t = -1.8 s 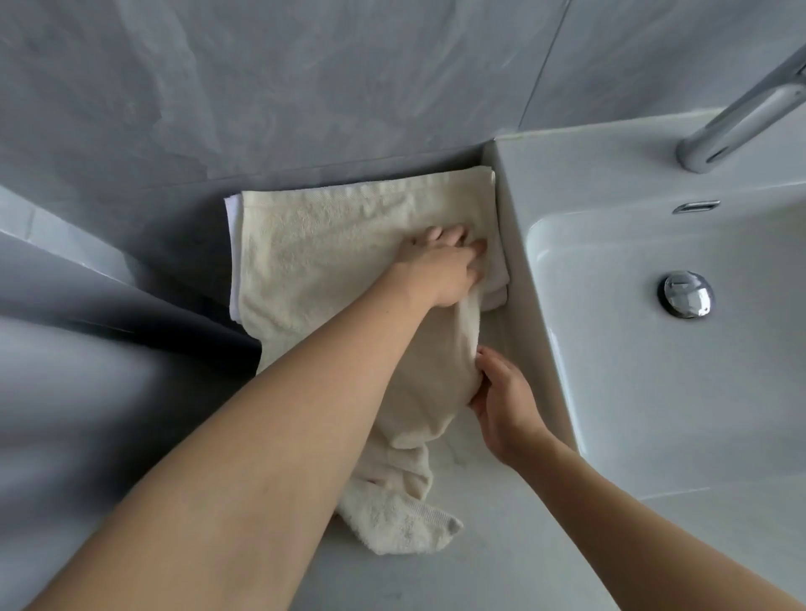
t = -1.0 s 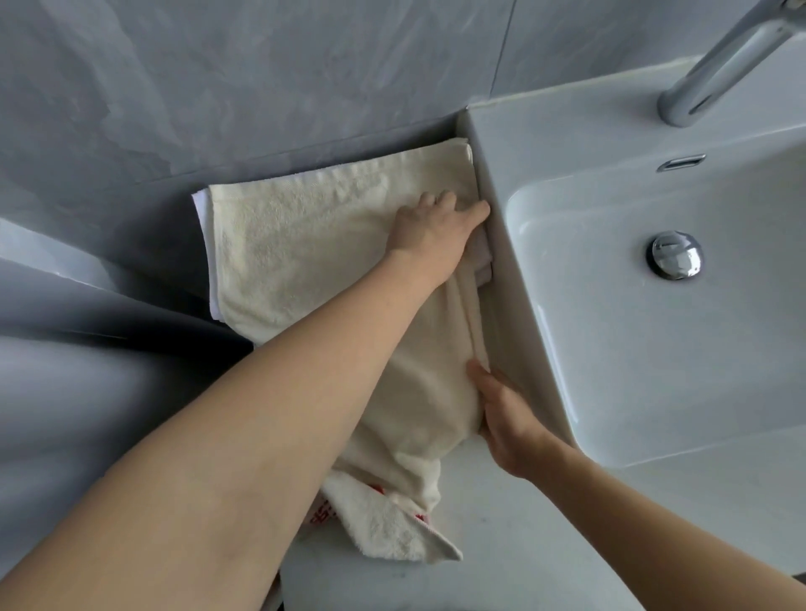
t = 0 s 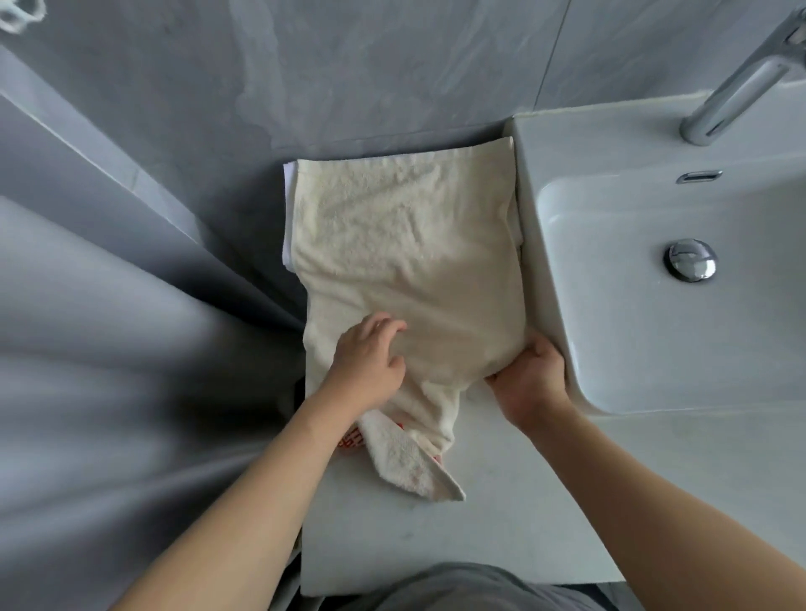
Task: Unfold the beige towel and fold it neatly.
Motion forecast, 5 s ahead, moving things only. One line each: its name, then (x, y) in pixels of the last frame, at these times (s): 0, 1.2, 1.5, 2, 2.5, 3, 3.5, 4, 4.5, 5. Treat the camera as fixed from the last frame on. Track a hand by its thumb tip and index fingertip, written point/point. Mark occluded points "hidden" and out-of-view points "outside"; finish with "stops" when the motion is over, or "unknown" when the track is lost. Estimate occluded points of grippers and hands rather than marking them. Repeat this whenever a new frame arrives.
beige towel with red lettering: (413, 287) (408, 328) (417, 357) (417, 359) (410, 375) (405, 383) (401, 333) (417, 263) (416, 250) (420, 247)
left hand: (395, 356)/(402, 324) (403, 500)/(401, 489) (431, 529)/(428, 527) (379, 549)/(373, 544) (335, 561)/(330, 548) (303, 549)/(306, 557) (278, 378)/(285, 365) (277, 202)/(296, 199) (289, 169)/(294, 178) (308, 169)/(303, 178)
right hand: (519, 330)/(495, 317) (502, 404)/(499, 372) (486, 551)/(461, 470) (510, 536)/(492, 531) (564, 544)/(517, 526) (542, 531)/(525, 518) (546, 380)/(529, 361) (523, 172)/(509, 171) (511, 146)/(520, 138) (507, 149)/(509, 138)

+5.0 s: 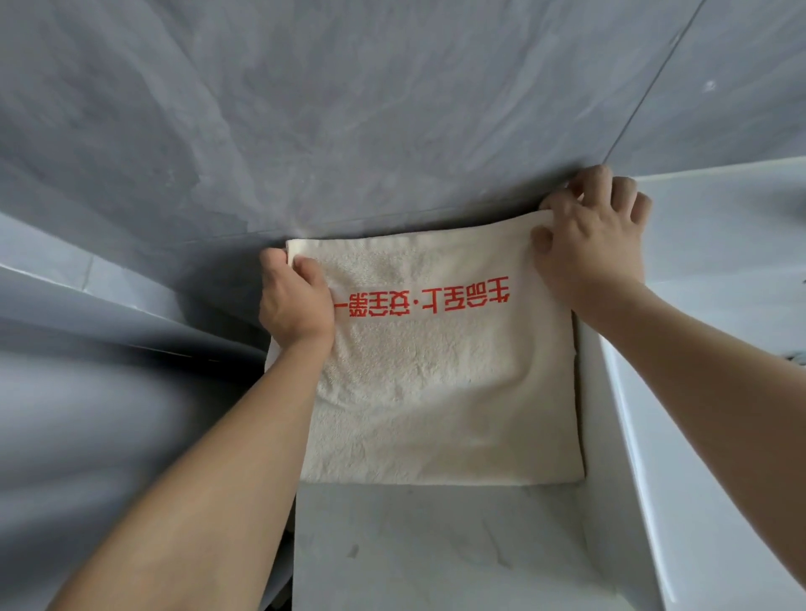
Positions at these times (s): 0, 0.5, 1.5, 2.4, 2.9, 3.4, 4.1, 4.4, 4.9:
beige towel with red lettering: (435, 355) (448, 366) (435, 369) (429, 373) (426, 354) (422, 363) (416, 382) (411, 394) (399, 349)
left hand: (293, 255)/(288, 263) (440, 300)/(440, 269) (489, 321)/(469, 254) (495, 322)/(470, 254) (369, 363)/(344, 314) (282, 399)/(289, 418) (303, 428)/(311, 431) (257, 429)/(258, 403) (261, 332)/(266, 338)
right hand: (552, 229)/(554, 212) (553, 220)/(560, 219) (520, 411)/(529, 389) (543, 485)/(540, 461) (524, 465)/(523, 466) (509, 435)/(507, 433) (556, 458)/(547, 442) (564, 469)/(571, 454) (587, 325)/(577, 326)

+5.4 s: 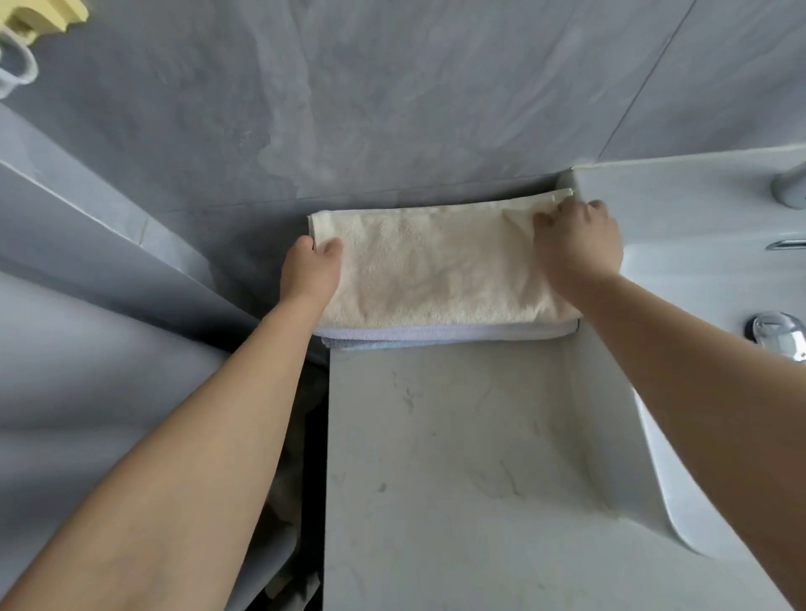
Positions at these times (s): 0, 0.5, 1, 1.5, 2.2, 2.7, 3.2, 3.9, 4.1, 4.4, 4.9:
beige towel with red lettering: (441, 265) (447, 258) (446, 262) (441, 263) (437, 265) (446, 264) (451, 258) (444, 259) (445, 258) (442, 261) (442, 281)
left hand: (331, 242)/(331, 256) (321, 233)/(323, 252) (338, 253)/(317, 259) (324, 245)/(311, 255) (383, 264)/(360, 222) (406, 330)/(388, 270) (328, 309)/(331, 267) (320, 261)/(326, 263) (337, 239)/(322, 241) (343, 249)/(334, 245) (365, 254)/(365, 262)
right hand: (555, 214)/(565, 221) (573, 196)/(595, 183) (466, 263)/(481, 224) (489, 250)/(503, 209) (487, 253)/(499, 211) (488, 292)/(501, 254) (514, 296)/(502, 309) (543, 266)/(547, 254) (550, 217)/(544, 227) (538, 240)/(532, 227) (539, 249)/(533, 253)

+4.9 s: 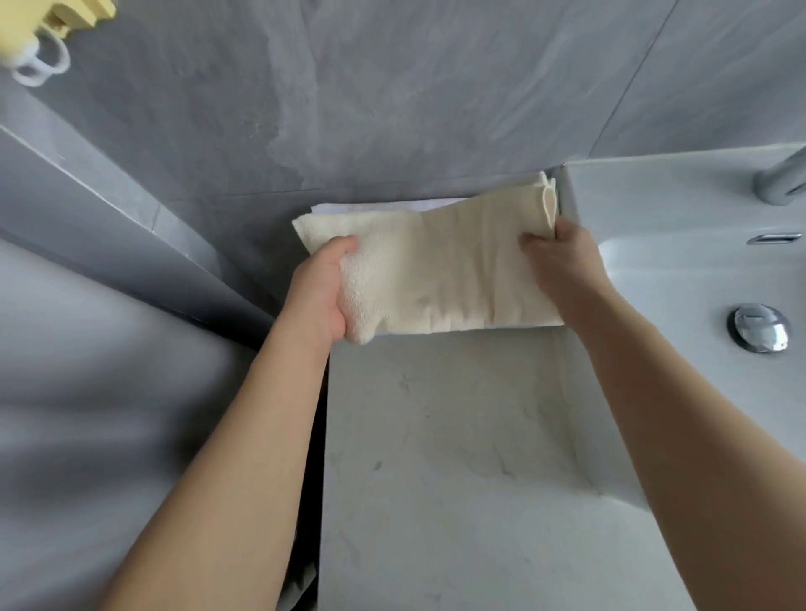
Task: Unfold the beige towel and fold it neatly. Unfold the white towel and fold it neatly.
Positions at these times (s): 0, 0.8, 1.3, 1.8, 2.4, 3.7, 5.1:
beige towel with red lettering: (438, 267) (728, 540) outside outside outside outside outside
left hand: (366, 241)/(366, 249) (730, 446)/(702, 425) outside outside outside outside (395, 329)/(368, 308)
right hand: (532, 239)/(526, 242) outside outside outside outside outside (551, 303)/(549, 305)

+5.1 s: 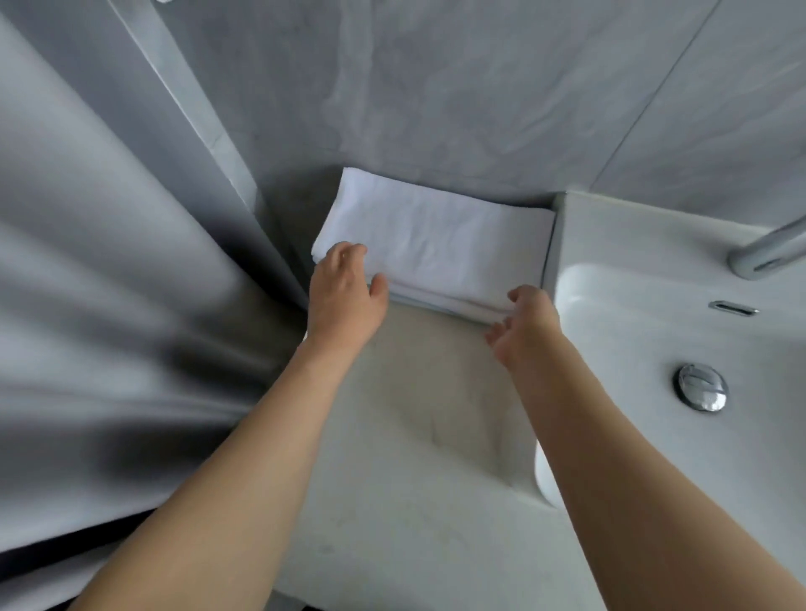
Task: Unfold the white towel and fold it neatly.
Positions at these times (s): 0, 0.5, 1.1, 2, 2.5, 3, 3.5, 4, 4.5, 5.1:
white towel: (435, 243) (439, 243) (441, 243) (474, 280) (671, 429) outside outside outside outside outside
left hand: (374, 277)/(358, 255) (343, 239)/(320, 238) (365, 200)/(339, 213) (425, 222)/(415, 233) (714, 373)/(676, 381) outside outside outside outside outside
right hand: (508, 295)/(506, 296) (505, 273)/(504, 282) (505, 239)/(512, 242) (535, 264)/(535, 270) (801, 460)/(787, 441) outside outside outside outside outside

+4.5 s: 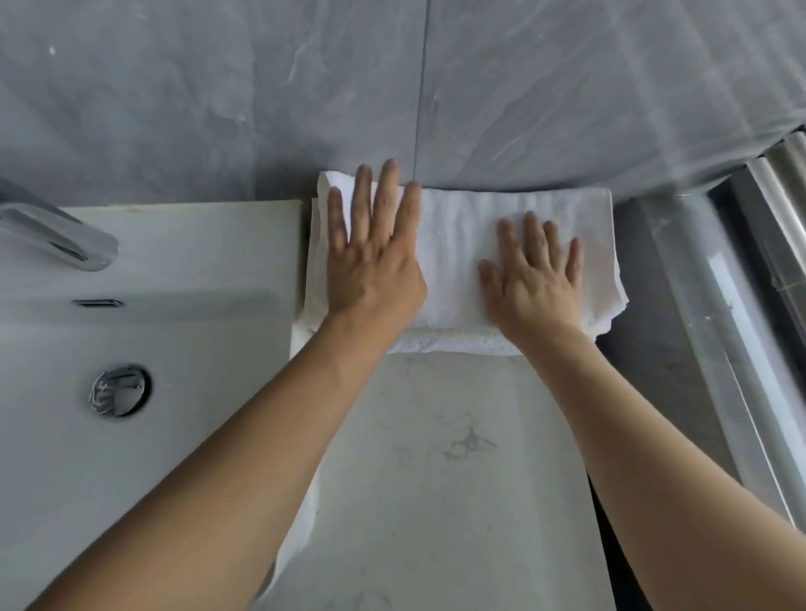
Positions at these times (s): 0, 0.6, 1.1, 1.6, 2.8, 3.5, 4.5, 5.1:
white towel: (463, 258) (475, 242) stops
white towel: outside outside outside outside outside outside outside (128, 480)
left hand: (395, 253)/(401, 190) (355, 278)/(337, 229) (160, 409)/(144, 361) outside outside outside outside outside
right hand: (491, 262)/(513, 217) (481, 279)/(507, 236) (247, 425)/(265, 372) outside outside outside outside outside

